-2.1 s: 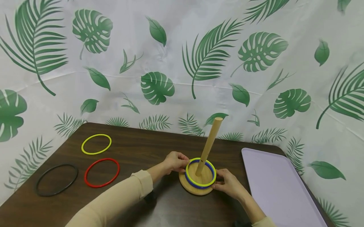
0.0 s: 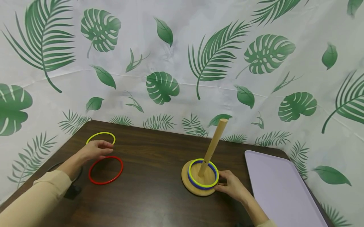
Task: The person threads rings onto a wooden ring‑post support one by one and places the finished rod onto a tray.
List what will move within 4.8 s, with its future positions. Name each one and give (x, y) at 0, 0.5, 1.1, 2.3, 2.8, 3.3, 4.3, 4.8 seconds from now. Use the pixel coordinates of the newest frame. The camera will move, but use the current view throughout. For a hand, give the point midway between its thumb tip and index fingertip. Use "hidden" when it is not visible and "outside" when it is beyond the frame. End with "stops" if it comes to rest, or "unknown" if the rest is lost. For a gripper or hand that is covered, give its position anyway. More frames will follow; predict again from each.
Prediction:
red ring: (106, 170) (106, 170) (106, 171) (128, 157) (151, 146) (175, 138) (217, 134) (218, 141)
left hand: (114, 150) (108, 154) (106, 158) (121, 152) (144, 140) (165, 131) (203, 126) (206, 135)

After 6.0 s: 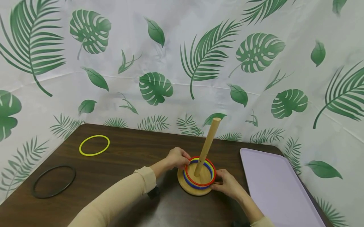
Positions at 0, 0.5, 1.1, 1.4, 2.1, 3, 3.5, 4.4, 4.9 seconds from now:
left hand: (192, 162) (191, 163) (181, 158) (167, 156) (118, 156) (74, 158) (59, 163) unknown

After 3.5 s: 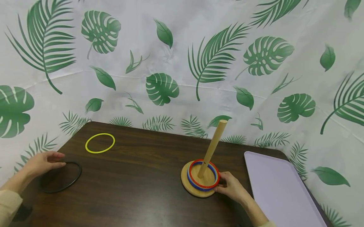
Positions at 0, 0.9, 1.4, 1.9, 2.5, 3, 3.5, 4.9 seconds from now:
black ring: (61, 177) hidden hidden (84, 166) (114, 149) (144, 138) (180, 131) (202, 163)

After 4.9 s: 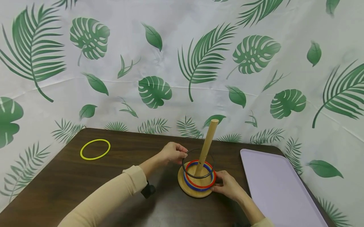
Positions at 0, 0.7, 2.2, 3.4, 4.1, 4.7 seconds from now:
black ring: (198, 163) (199, 173) stops
left hand: (189, 154) (191, 163) (150, 149) (90, 146) (83, 151) (83, 153)

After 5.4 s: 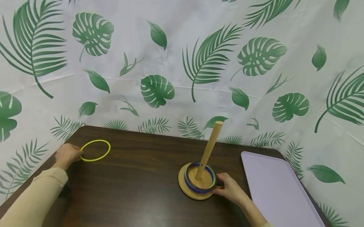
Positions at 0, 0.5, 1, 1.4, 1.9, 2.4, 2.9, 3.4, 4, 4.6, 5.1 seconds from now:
yellow ring: hidden hidden (106, 145) (124, 135) (155, 128) (185, 129) (205, 131) (211, 141) (201, 167) (202, 174) (201, 175)

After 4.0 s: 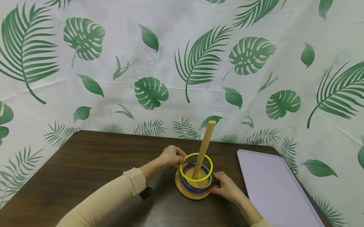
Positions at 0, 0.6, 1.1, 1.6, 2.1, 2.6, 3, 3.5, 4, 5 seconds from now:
yellow ring: (197, 167) (198, 173) (197, 175) (198, 175) (198, 174) (198, 175) (198, 175) (198, 175) (198, 175) (191, 174)
wooden ring post with round base: (199, 162) (199, 162) (199, 162) (199, 162) (199, 162) (199, 162) (199, 162) (199, 162) (199, 162) (191, 161)
left hand: (187, 159) (189, 163) (189, 164) (190, 164) (189, 162) (194, 160) (200, 163) (202, 163) (202, 162) (193, 161)
right hand: (209, 183) (209, 184) (209, 183) (209, 185) (209, 185) (209, 185) (210, 183) (220, 179) (259, 176) unknown

